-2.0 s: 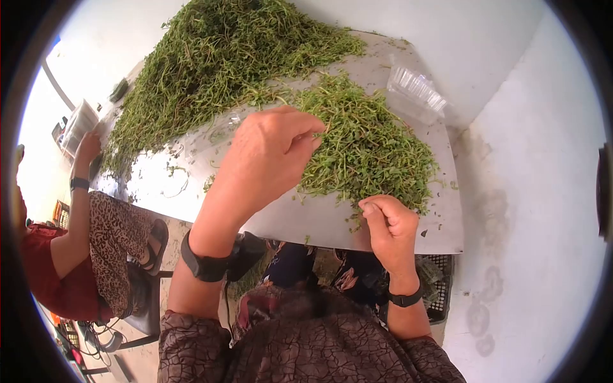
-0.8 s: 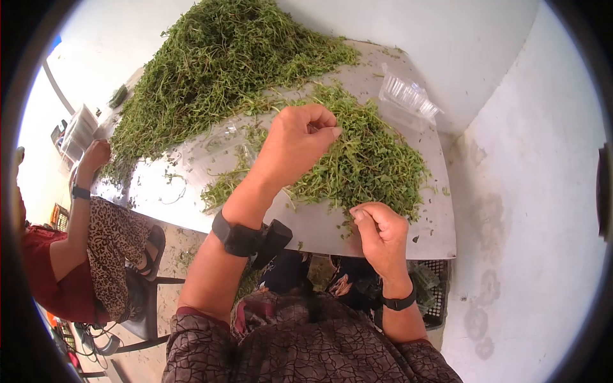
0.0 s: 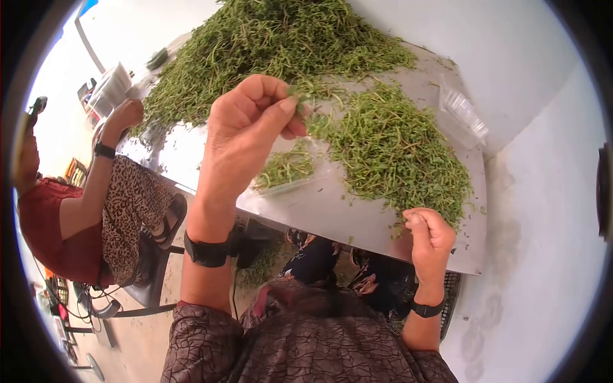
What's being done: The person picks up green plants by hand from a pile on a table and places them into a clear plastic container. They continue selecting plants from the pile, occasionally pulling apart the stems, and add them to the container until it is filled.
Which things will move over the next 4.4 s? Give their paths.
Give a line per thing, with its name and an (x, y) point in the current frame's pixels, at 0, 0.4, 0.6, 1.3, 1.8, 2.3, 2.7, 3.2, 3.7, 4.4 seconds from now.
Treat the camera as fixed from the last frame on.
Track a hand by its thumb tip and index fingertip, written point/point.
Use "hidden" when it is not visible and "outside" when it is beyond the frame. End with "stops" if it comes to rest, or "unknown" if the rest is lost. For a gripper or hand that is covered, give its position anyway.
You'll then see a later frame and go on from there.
thin green sprig: hidden hidden hidden hidden hidden hidden hidden (424, 148) (408, 146) (306, 146)
left hand: (290, 97)/(296, 99) (259, 143)/(267, 133) (245, 141)/(256, 131) (299, 172)/(300, 162) (230, 154)/(238, 141) (238, 161)/(247, 150) (246, 167)/(255, 160) (249, 170)/(254, 162) stops
right hand: (413, 216)/(410, 217) (414, 215)/(409, 219) (414, 215)/(409, 219) (413, 216)/(409, 218) (413, 217)/(409, 218) (422, 206)/(419, 202) (423, 155)/(419, 145) (427, 147)/(428, 150) (414, 138)/(411, 140) (320, 144)/(320, 140)

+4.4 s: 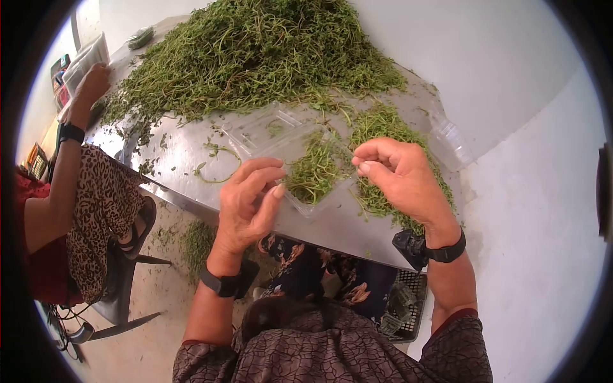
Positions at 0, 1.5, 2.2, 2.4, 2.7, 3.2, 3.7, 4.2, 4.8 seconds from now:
long green stem: hidden (420, 147) (330, 159) (309, 172) (304, 185) (285, 178) (286, 175) hidden hidden
right hand: (363, 164)/(358, 160) (426, 148)/(424, 151) (355, 169)/(355, 176) (331, 177)/(335, 184) (327, 183)/(326, 185) (293, 195)/(290, 183) (296, 191)/(300, 189) (324, 159)/(331, 159) (309, 166)/(318, 162)

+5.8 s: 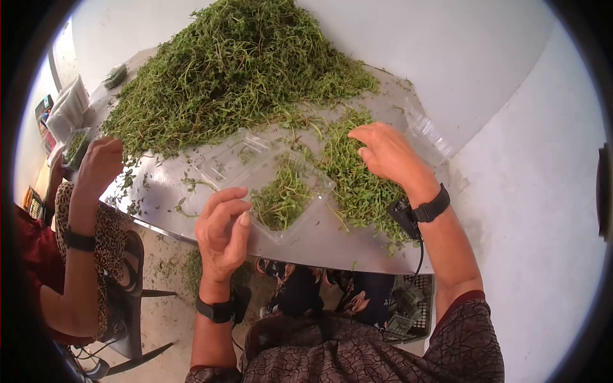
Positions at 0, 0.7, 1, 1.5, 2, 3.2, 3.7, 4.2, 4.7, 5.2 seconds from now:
short green sprig: hidden (369, 139) (389, 129) (392, 119) (326, 182) hidden hidden hidden hidden hidden
left hand: (244, 215)/(245, 207) (244, 212)/(245, 207) (243, 211)/(244, 206) (244, 213)/(245, 206) (243, 212)/(246, 207) (243, 213)/(242, 197) (234, 220)/(235, 200) (262, 235)/(277, 219) (255, 226)/(273, 204) (333, 275)/(353, 258)
right hand: (366, 151)/(354, 137) (372, 142)/(369, 140) (389, 134)/(384, 134) (389, 120)/(377, 121) (334, 162)/(328, 165) (355, 207)/(354, 191) (408, 229)/(400, 222) (412, 233)/(402, 229) stops

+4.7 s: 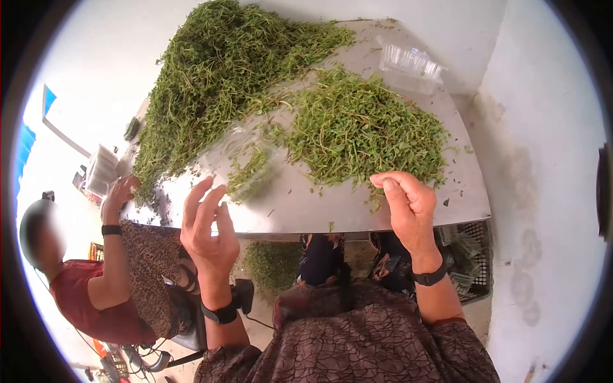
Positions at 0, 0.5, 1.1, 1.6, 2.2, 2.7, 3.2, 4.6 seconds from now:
handful of green plants: hidden hidden hidden hidden (337, 158) (328, 156) (334, 161) (247, 179)
left hand: (215, 208)/(218, 188) (241, 238)/(249, 220) (335, 132)/(320, 114) (322, 140)/(310, 136) (358, 136)/(326, 132) (320, 134)/(309, 127) (335, 152)/(333, 130) (245, 164)/(250, 156)

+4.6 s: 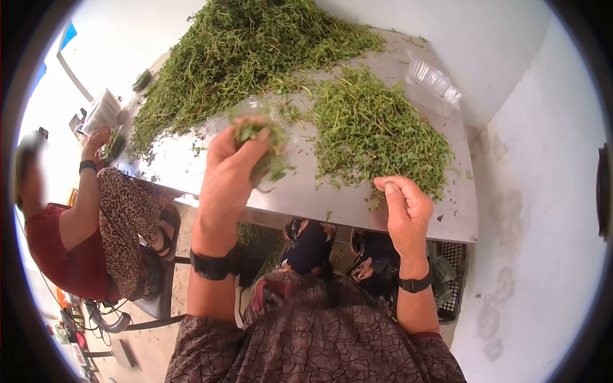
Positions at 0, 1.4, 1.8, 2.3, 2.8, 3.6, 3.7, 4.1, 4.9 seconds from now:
clear plastic clamshell container with greens: (257, 120) (247, 143) (281, 148) (298, 145) stops
handful of green plants: (262, 148) (203, 197) (233, 191) (364, 162) (395, 167) (394, 166) (394, 168) (396, 166) (388, 170)
small leafy green sprig: hidden hidden hidden hidden hidden hidden hidden (393, 169) (298, 103)
left hand: (264, 134)/(270, 127) (198, 183)/(207, 174) (231, 171)/(245, 165) (373, 160)/(372, 150) (391, 184)/(388, 141) (388, 183)/(391, 168) (390, 183)/(392, 167) (387, 170)/(388, 165) (291, 111)/(293, 111)
right hand: (388, 186)/(381, 182) (295, 177)/(289, 160) (331, 171)/(332, 158) (410, 150)/(377, 132) (417, 165)/(395, 146) (408, 159)/(391, 149) (406, 159)/(390, 151) (406, 158)/(391, 150) (402, 157)/(379, 146)

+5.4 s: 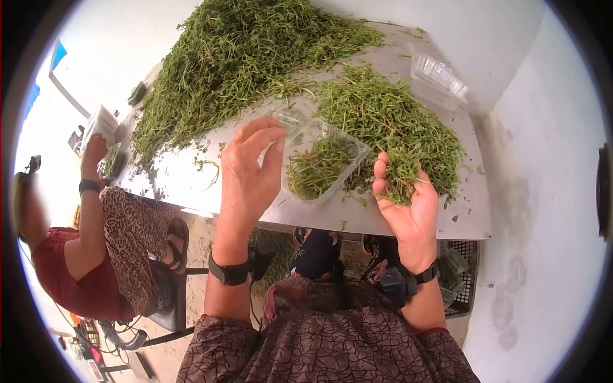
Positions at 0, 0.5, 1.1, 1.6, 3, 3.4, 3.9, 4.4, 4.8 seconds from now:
handful of green plants: (401, 175) (401, 176) (403, 183) (408, 171) (397, 178) (394, 179) (399, 187) (393, 186) (390, 180)
left hand: (277, 140)/(283, 130) (308, 171)/(304, 168) (388, 186)/(401, 168) (404, 182)/(416, 171) (297, 155)/(294, 153) (309, 180)/(306, 179) (387, 184)/(402, 173) (385, 175)/(394, 170) (322, 140)/(321, 131)
right hand: (417, 160)/(395, 151) (418, 162)/(393, 153) (420, 165)/(394, 158) (418, 171)/(398, 163) (418, 163)/(386, 155) (413, 164)/(385, 156) (413, 165)/(395, 158) (409, 164)/(389, 156) (412, 163)/(380, 156)

